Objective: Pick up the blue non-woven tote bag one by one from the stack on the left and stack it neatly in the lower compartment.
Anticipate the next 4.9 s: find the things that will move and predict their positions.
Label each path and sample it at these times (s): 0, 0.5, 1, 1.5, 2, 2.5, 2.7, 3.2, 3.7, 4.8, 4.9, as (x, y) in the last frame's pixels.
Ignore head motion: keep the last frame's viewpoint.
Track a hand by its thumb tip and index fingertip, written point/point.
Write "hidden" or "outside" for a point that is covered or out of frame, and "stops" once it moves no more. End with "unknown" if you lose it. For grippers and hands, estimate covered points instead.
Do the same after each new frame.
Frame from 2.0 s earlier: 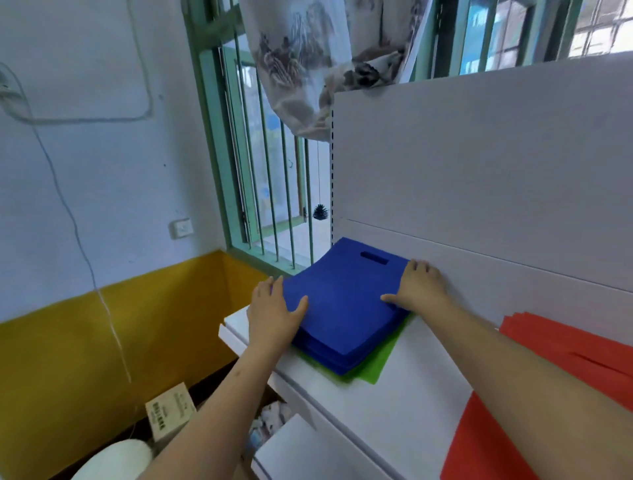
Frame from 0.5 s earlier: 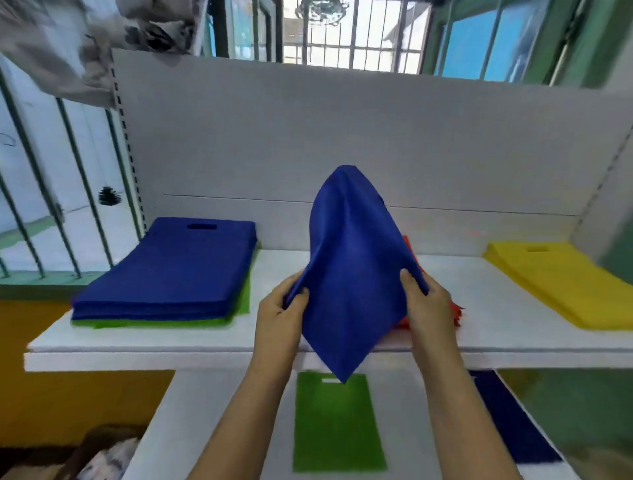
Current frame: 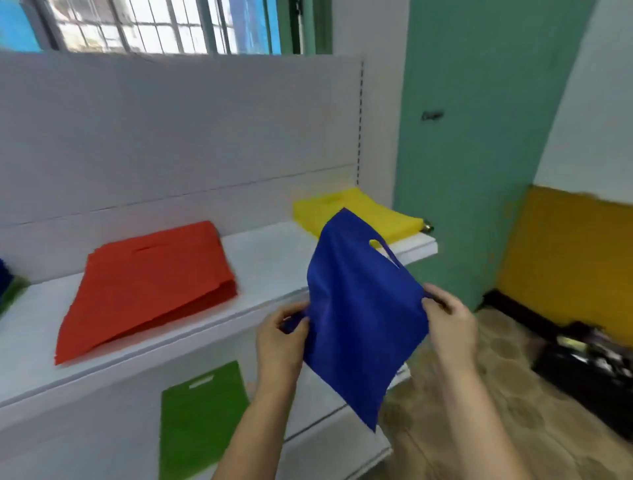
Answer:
blue non-woven tote bag: (364, 309) (425, 412) (383, 388) (368, 368) (344, 336) (347, 341) (347, 343) (339, 334) stops
left hand: (305, 324)/(311, 307) (357, 388)/(359, 380) (332, 382)/(331, 381) (338, 391)/(337, 393) (338, 367)/(332, 365) (333, 369)/(330, 378) (334, 368)/(327, 377) (326, 387)/(305, 390) outside outside outside
right hand: (426, 301)/(424, 286) (494, 403)/(516, 390) (434, 356)/(434, 360) (381, 322)/(381, 324) (378, 336)/(381, 334) (392, 354)/(396, 354) (391, 355)/(394, 360) (314, 334)/(311, 322) (54, 472)/(15, 451) outside outside

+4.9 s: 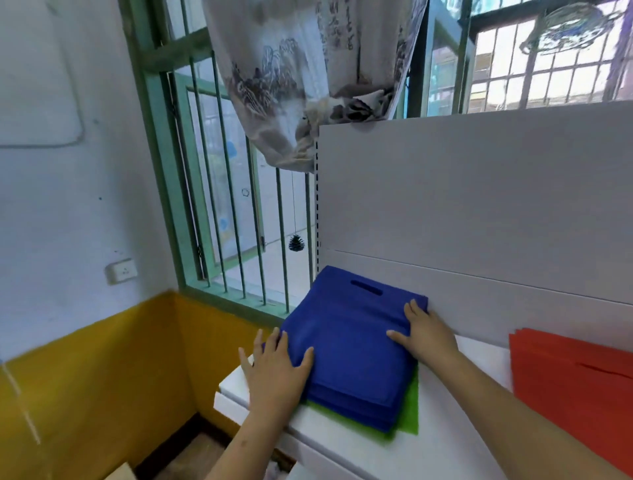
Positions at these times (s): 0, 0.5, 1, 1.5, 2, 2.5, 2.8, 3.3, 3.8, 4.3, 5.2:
blue non-woven tote bag: (351, 335) (351, 339) outside hidden hidden outside outside outside outside outside outside
left hand: (310, 343)/(285, 326) (306, 329)/(316, 314) outside unknown
right hand: (386, 328)/(406, 299) (409, 321)/(406, 332) outside unknown

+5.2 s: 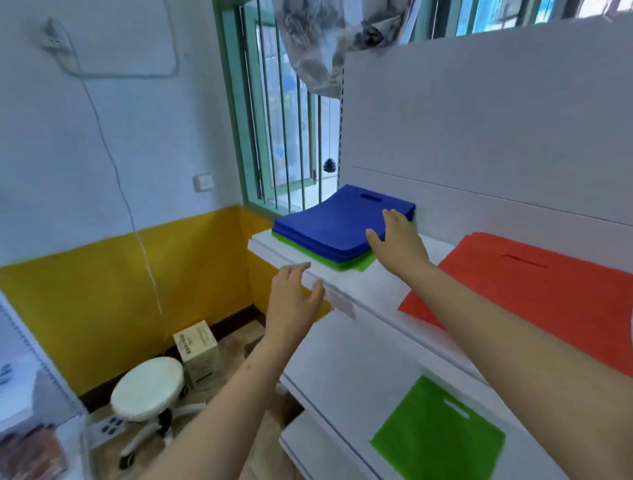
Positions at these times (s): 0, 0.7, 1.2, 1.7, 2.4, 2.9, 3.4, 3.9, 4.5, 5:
blue non-woven tote bag: (341, 220) (341, 220) (338, 221) (357, 190) outside outside outside outside outside outside
left hand: (320, 277)/(309, 261) (311, 221)/(296, 210) (307, 215)/(310, 221) (318, 205)/(325, 184) outside outside outside outside outside outside
right hand: (369, 229)/(387, 209) (372, 223)/(398, 206) (370, 215)/(375, 225) (415, 182)/(404, 185) unknown

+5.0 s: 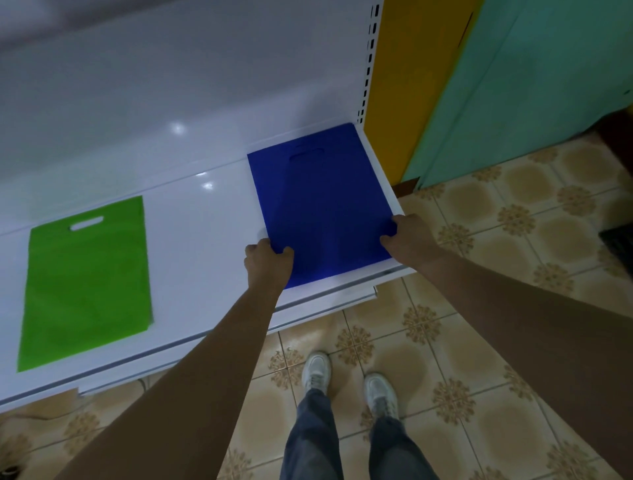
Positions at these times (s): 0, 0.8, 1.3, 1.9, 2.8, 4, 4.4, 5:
blue non-woven tote bag: (321, 206) (320, 200) (319, 199) (312, 185) stops
left hand: (284, 249)/(274, 249) (333, 270)/(291, 230) (319, 267)/(293, 233) (315, 266)/(270, 233) unknown
right hand: (383, 235)/(392, 224) (367, 219)/(379, 197) (374, 218)/(381, 206) (323, 181)/(342, 153) unknown

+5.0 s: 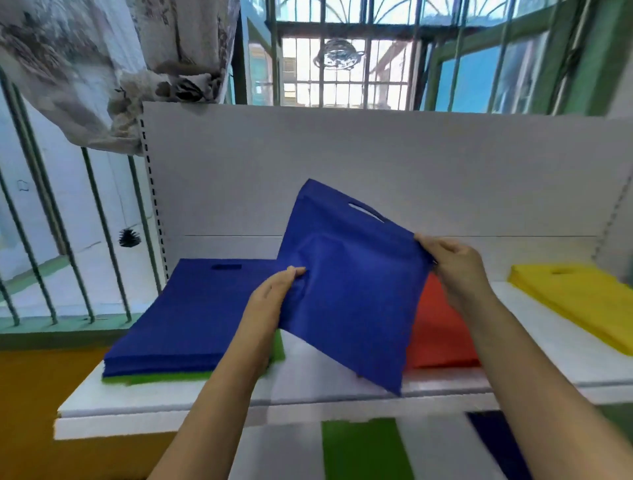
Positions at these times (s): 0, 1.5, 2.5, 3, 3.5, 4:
blue non-woven tote bag: (351, 285) outside (533, 449) (536, 451) (513, 420) (513, 420)
left hand: (298, 272)/(308, 270) outside (516, 459)/(505, 461) (520, 458)/(500, 452) outside outside
right hand: (419, 239)/(416, 238) outside outside outside/(602, 476) (475, 445)/(458, 418) (312, 407)/(283, 360)

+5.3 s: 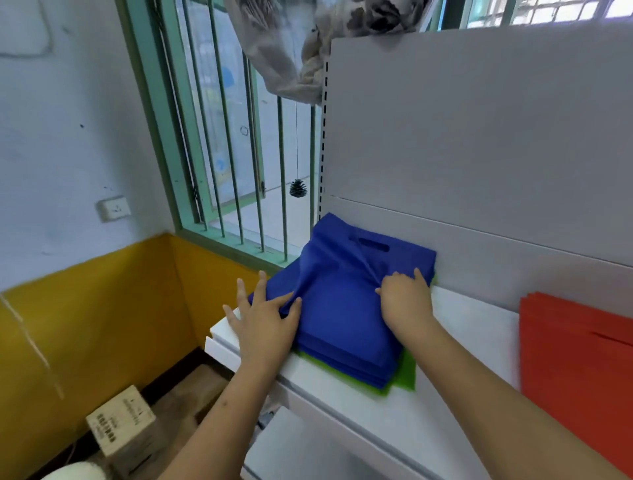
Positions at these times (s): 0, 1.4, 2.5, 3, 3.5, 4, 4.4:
blue non-woven tote bag: (341, 292) hidden outside outside outside outside outside

